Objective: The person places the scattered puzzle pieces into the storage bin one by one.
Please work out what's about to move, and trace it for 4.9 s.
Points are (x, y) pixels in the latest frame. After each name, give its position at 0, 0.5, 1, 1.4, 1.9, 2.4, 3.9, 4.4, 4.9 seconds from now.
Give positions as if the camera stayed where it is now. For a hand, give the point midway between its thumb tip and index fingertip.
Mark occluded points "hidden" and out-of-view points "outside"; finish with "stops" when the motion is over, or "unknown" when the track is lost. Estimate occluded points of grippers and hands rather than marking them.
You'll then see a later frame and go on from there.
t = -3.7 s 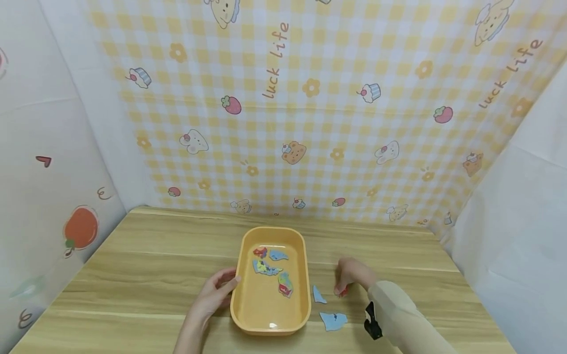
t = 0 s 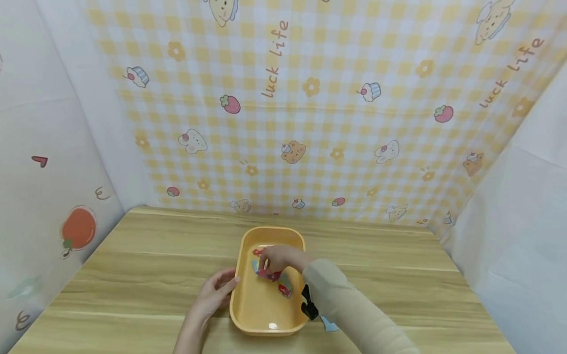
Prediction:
right hand: (260, 276) (258, 283) (256, 282) (258, 274) (274, 256) (296, 242) (311, 287) (310, 292) (312, 295)

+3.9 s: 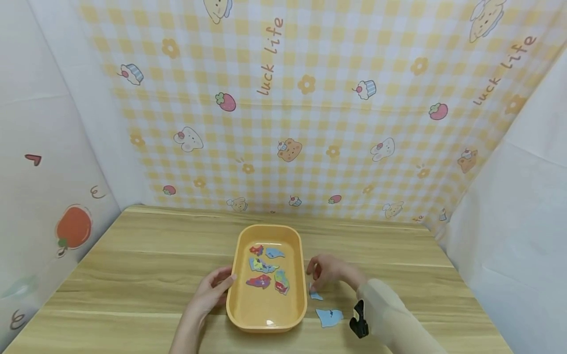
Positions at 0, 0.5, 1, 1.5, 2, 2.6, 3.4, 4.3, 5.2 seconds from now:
small triangular light blue puzzle piece: (315, 295) (314, 293) (314, 293) (314, 291) (313, 291) (320, 276) (289, 259) (256, 285) (253, 297)
right hand: (308, 285) (307, 290) (309, 292) (308, 293) (307, 291) (315, 274) (283, 262) (248, 288) (244, 292)

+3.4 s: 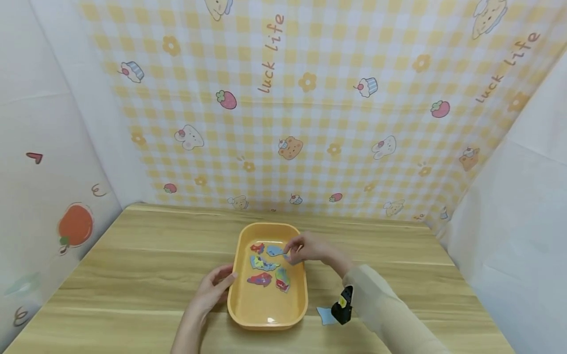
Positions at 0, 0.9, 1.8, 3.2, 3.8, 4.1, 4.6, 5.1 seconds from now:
small triangular light blue puzzle piece: (290, 258) (257, 284) (254, 295) stops
right hand: (284, 260) (249, 286) (245, 290) (300, 254) (314, 285) (319, 297) (325, 314) (326, 320)

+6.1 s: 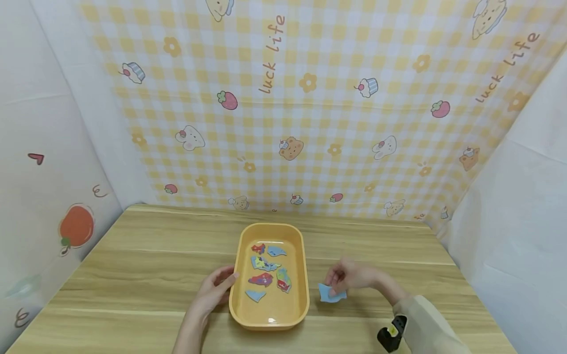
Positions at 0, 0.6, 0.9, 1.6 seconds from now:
large light blue puzzle piece with dark mark: (331, 293) (309, 271) (293, 276) hidden
right hand: (327, 293) (303, 271) (287, 276) unknown

